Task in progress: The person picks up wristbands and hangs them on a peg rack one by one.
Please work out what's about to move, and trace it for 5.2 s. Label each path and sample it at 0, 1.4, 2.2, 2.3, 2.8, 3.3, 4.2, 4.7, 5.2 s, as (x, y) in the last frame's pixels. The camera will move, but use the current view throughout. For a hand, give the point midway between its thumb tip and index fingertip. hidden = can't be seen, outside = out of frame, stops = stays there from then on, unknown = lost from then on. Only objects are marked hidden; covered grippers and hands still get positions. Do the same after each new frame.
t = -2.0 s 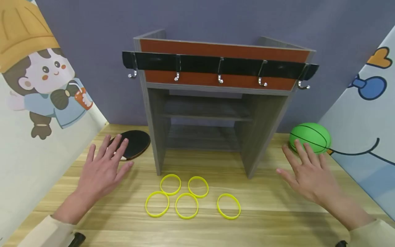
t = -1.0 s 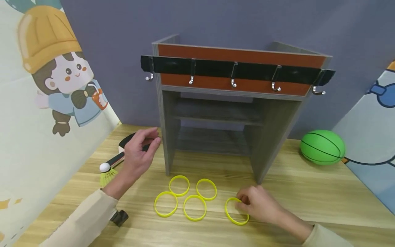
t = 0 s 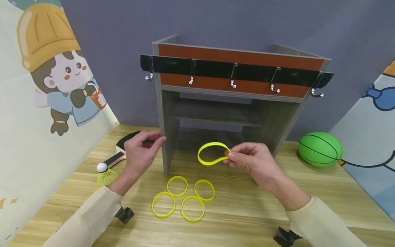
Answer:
yellow wristband: (214, 154) (157, 88) (155, 93) stops
right hand: (232, 155) (178, 93) (172, 99) (172, 102) (194, 130) (216, 182) (216, 190) stops

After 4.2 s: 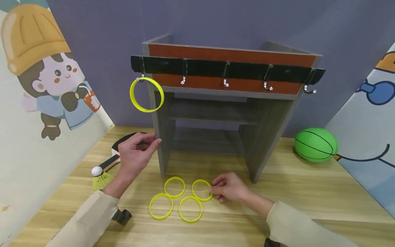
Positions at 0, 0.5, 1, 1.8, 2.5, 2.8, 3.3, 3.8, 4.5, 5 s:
yellow wristband: (202, 190) (202, 191) (203, 191) (204, 191) (208, 181) (209, 175) (210, 156) (207, 128) (190, 93) (186, 96)
right hand: (212, 190) (210, 190) (211, 190) (216, 191) (221, 185) (223, 179) (225, 161) (221, 136) (208, 102) (202, 97)

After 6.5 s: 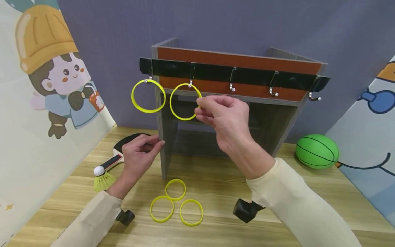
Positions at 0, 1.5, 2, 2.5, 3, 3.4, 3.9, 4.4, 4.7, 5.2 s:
yellow wristband: (191, 213) (191, 213) (191, 213) (191, 213) (193, 213) (193, 213) (194, 215) (199, 216) (203, 210) (212, 193)
right hand: (200, 98) (211, 202) (209, 212) (204, 215) (203, 213) (203, 213) (204, 214) (211, 213) (216, 209) (226, 196)

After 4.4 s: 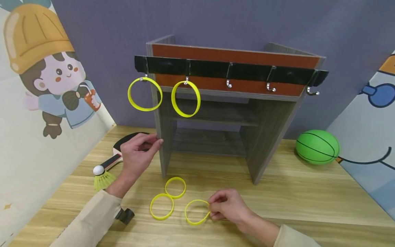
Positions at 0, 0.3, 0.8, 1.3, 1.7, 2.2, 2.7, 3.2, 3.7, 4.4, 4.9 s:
yellow wristband: (197, 212) (201, 206) (210, 189) (219, 160) (222, 138) (228, 108) (229, 95) (225, 94) (223, 97) (225, 100) (225, 100)
right hand: (210, 209) (215, 205) (224, 191) (234, 165) (236, 144) (243, 116) (245, 102) (241, 102) (239, 105) (236, 121) (229, 151)

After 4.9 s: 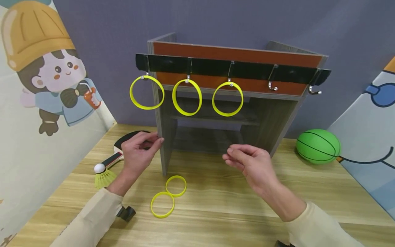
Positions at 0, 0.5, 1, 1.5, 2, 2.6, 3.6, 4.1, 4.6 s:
yellow wristband: (176, 186) (176, 186) (176, 186) (176, 186) (176, 186) (176, 186) (177, 186) (180, 188) (194, 183)
right hand: (230, 151) (221, 174) (208, 193) (192, 195) (186, 188) (185, 187) (187, 187) (192, 190) (206, 187)

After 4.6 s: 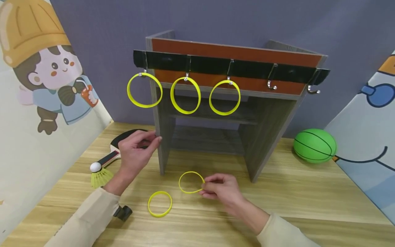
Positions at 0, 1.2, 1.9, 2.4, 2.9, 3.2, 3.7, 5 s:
yellow wristband: (192, 182) (249, 149) (270, 113) (272, 99) (267, 99) (266, 101) stops
right hand: (205, 186) (265, 158) (289, 125) (289, 109) (283, 108) (279, 111) (272, 125) (176, 209)

